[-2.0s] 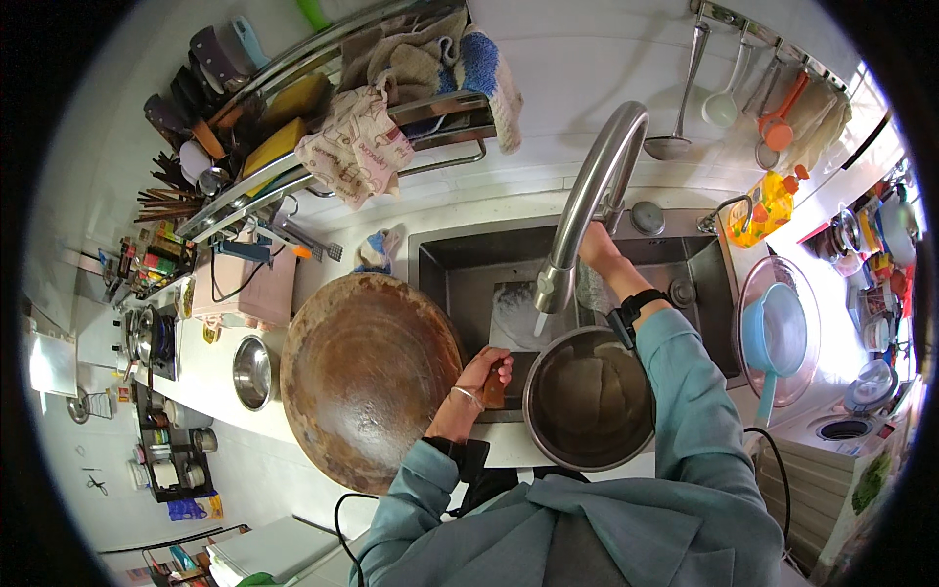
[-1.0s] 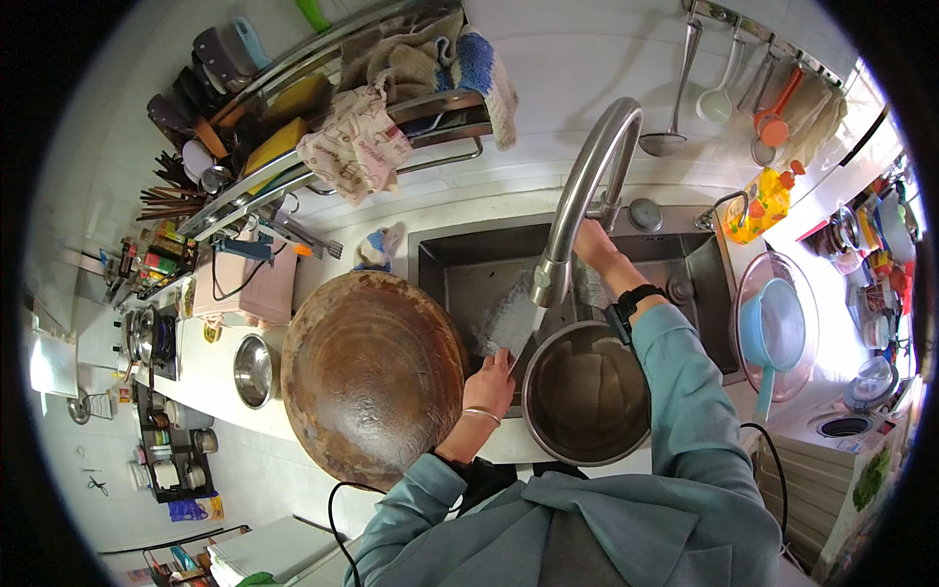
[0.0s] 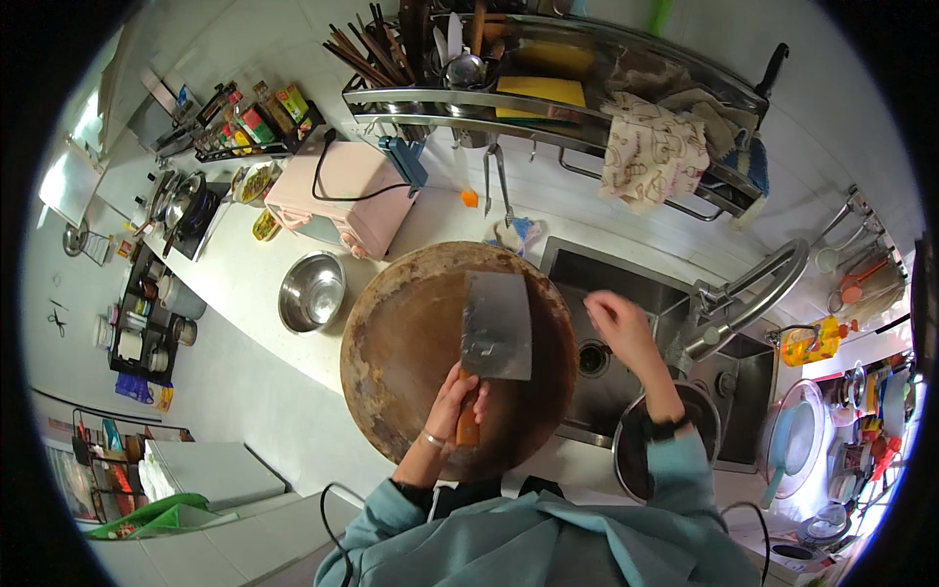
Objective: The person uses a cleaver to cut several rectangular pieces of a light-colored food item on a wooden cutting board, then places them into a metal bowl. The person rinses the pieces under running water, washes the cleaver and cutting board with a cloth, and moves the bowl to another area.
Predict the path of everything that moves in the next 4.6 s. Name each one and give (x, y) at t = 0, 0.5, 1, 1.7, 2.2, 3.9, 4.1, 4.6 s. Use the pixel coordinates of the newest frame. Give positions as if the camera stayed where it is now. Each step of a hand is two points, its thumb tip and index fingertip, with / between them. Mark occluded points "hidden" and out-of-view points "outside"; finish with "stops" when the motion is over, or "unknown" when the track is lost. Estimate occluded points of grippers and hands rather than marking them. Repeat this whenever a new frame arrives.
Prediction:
cleaver with wooden handle: (493, 335) (458, 331) (503, 313) (483, 341) (484, 331) (340, 324) (321, 334) (334, 321)
blue and white dishcloth: (516, 235) (522, 247) (501, 363) (512, 383) (497, 368) (500, 307) (499, 304) (409, 282)
left hand: (476, 378)/(480, 362) (438, 381)/(447, 365) (462, 378)/(474, 371) (455, 379)/(464, 370) (477, 397)/(463, 371) (341, 399)/(327, 382) (331, 406)/(317, 391) (344, 399)/(328, 384)
right hand: (593, 308)/(588, 306) (537, 244)/(538, 238) (477, 363)/(476, 350) (499, 404)/(508, 392) (502, 368)/(510, 354) (475, 339)/(472, 340) (491, 319)/(492, 315) (414, 285)/(417, 282)

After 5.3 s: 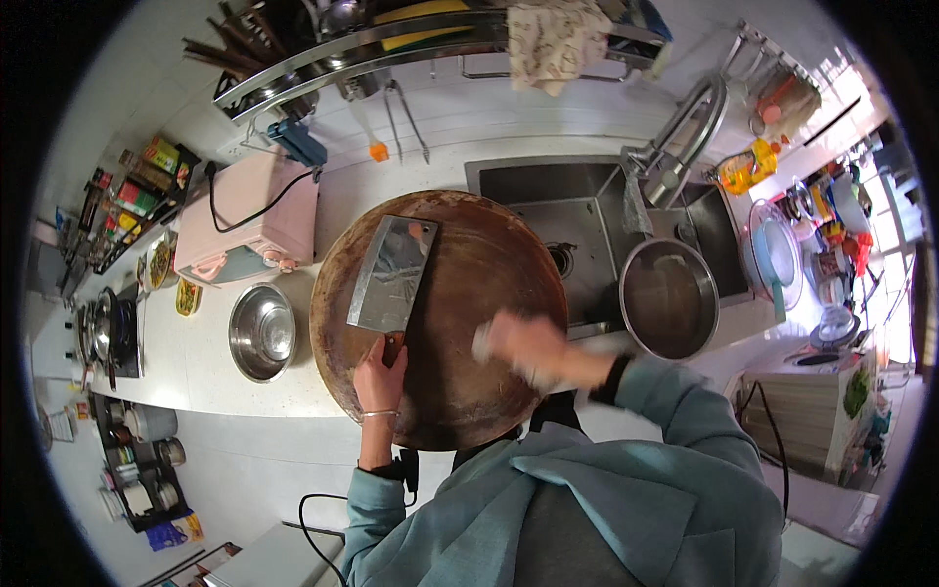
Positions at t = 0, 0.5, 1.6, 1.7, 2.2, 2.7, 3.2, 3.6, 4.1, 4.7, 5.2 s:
blue and white dishcloth: (489, 343) (496, 339) (455, 308) stops
stack of pale brown food slices: (671, 293) (671, 293) (671, 293) (671, 293) (650, 287) (662, 288) (649, 286) (666, 295) (661, 295) (672, 294) (656, 293)
left hand: (402, 348)/(384, 337) (386, 332)/(370, 319) (587, 309)/(577, 292) (615, 308)/(606, 286) (652, 331)/(650, 282) (619, 307)/(602, 279) (627, 293)/(608, 289) (623, 285)/(617, 280) (634, 292)/(626, 286) (650, 296)/(643, 286) (625, 297)/(607, 292)
right hand: (497, 351)/(500, 342) (473, 384)/(469, 381) (678, 342)/(665, 347) (673, 340)/(658, 341) (670, 350)/(657, 355) (667, 299)/(677, 277) (644, 289)/(641, 287) (676, 280)/(661, 277) (655, 290)/(652, 284) (673, 279)/(662, 276) (667, 276)/(661, 273)

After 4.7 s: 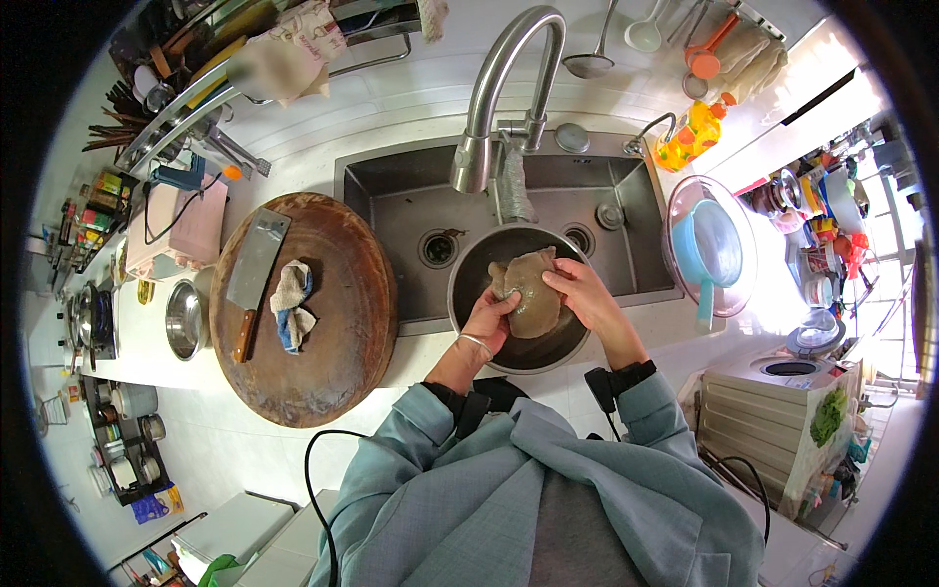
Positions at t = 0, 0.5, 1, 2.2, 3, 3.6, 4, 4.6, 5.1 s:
stack of pale brown food slices: (530, 292) (524, 289) (527, 287) (512, 275) (523, 285) (508, 288) (510, 284) (505, 276) (510, 289)
left hand: (517, 292)/(516, 279) (503, 290)/(490, 283) (505, 291)/(488, 284) (508, 288)/(497, 285) (512, 296)/(511, 289) (514, 288)/(514, 288) (519, 295)/(519, 281) (515, 296)/(511, 272) (512, 299)/(512, 285)
right hand: (547, 273)/(539, 268) (547, 269)/(545, 264) (562, 264)/(563, 250) (532, 290)/(543, 278) (541, 279)/(529, 276) (539, 273)/(538, 261) (530, 314)/(534, 298) (515, 331)/(513, 314) (531, 287)/(534, 276)

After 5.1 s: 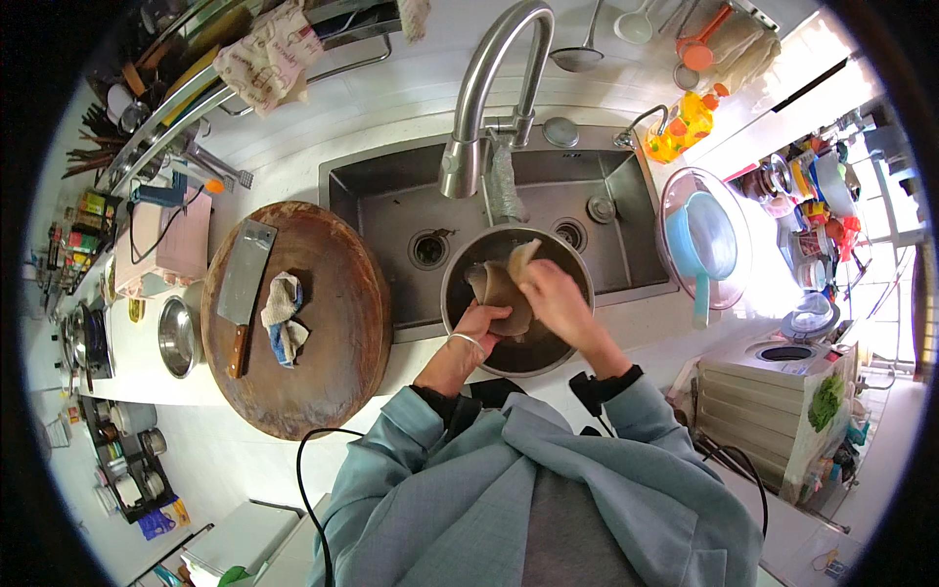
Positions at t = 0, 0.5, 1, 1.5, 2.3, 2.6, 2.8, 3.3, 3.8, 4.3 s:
large metal bowl: (516, 301) (516, 301) (516, 301) (516, 301) (524, 255) (498, 207) (479, 196) (441, 201) (470, 244) (447, 234)
stack of pale brown food slices: (503, 291) (508, 274) (505, 270) (507, 292) (383, 252) (369, 264) (369, 271) (382, 262) (444, 241) (444, 241)
left hand: (505, 300)/(505, 285) (501, 285)/(495, 288) (492, 269)/(485, 280) (505, 281)/(502, 273) (417, 244)/(407, 231) (419, 256)/(408, 242) (420, 263)/(409, 250) (421, 245)/(418, 244) (440, 262)/(419, 245) (422, 292)/(427, 284)
right hand: (525, 288)/(527, 276) (517, 316)/(515, 298) (521, 299)/(521, 272) (585, 295)/(599, 278) (569, 292)/(564, 277) (548, 239)/(563, 215) (531, 225)/(557, 194) (505, 229)/(507, 185) (516, 273)/(508, 261) (510, 228)/(512, 223)

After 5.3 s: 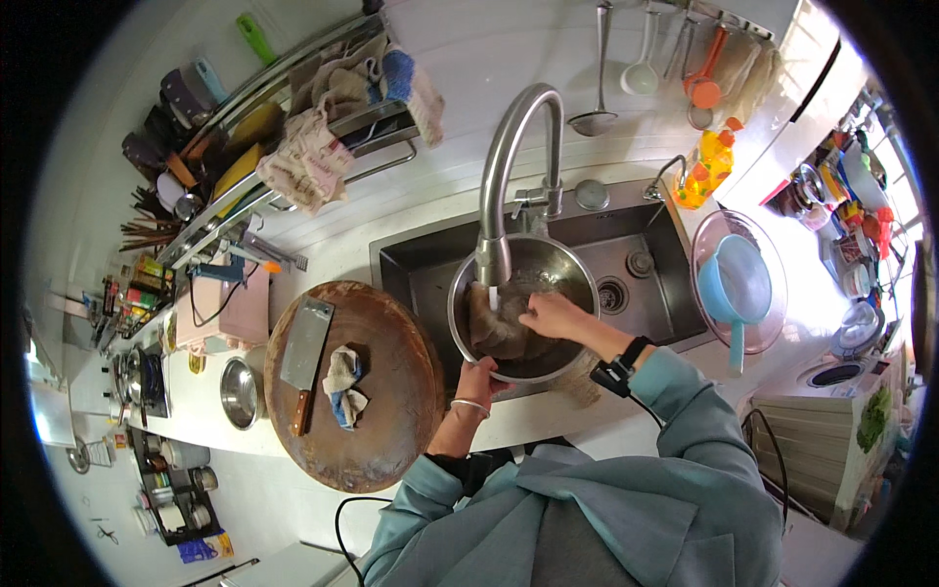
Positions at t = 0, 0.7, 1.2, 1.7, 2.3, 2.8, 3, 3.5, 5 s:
large metal bowl: (524, 308) (524, 315) (526, 311) (524, 313) (523, 316) (526, 316) (526, 313) (520, 319) (529, 359)
stack of pale brown food slices: (500, 323) (508, 323) (519, 311) (510, 310) (499, 327) (509, 321) (517, 313) (509, 320) (885, 431)
left hand: (494, 360)/(496, 354) (501, 369)/(499, 361) (502, 365)/(508, 360) (503, 368)/(504, 364) (503, 369)/(499, 360) (503, 367)/(506, 357) (505, 368)/(508, 357) (498, 371)/(501, 366) (480, 403)/(482, 393)
right hand: (520, 317)/(532, 308) (526, 307)/(532, 300) (508, 358)/(489, 342) (514, 342)/(521, 313) (513, 306)/(517, 297) (538, 354)/(528, 340) (537, 363)/(519, 346) (549, 334)/(527, 325) (591, 352)/(590, 334)

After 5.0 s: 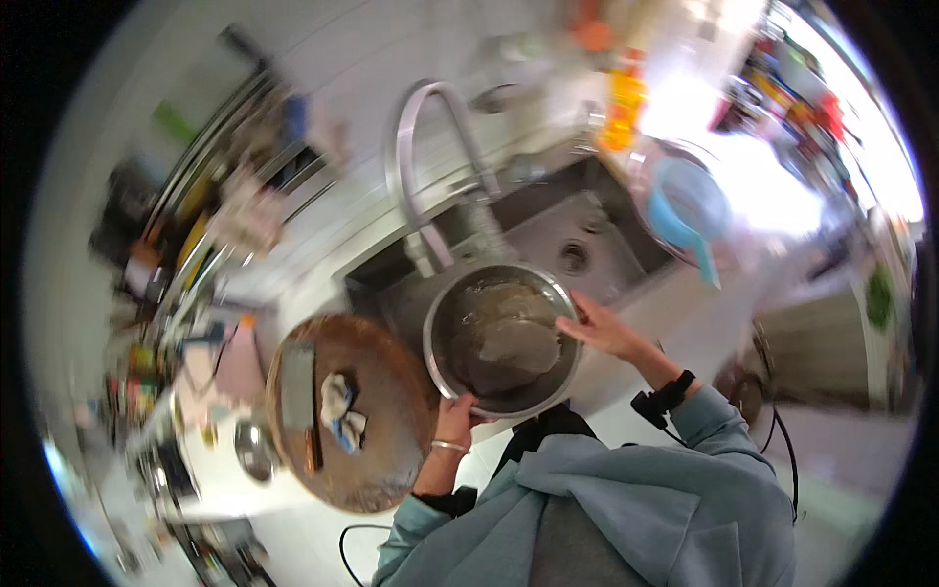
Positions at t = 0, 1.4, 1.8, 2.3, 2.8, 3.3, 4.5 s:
large metal bowl: (503, 340) (857, 372) (886, 290) hidden hidden (915, 300) (913, 338)
left hand: (470, 395)/(470, 386) (740, 323)/(744, 299) (810, 272)/(806, 248) (861, 227)/(858, 233) (889, 251)/(885, 255) (892, 257)/(890, 265) (828, 409)/(824, 415)
right hand: (556, 315)/(554, 298) (797, 414)/(790, 404) (829, 355)/(823, 347) (886, 318)/(881, 319) (893, 334)/(890, 331) (877, 335)/(874, 332) (773, 397)/(766, 404)

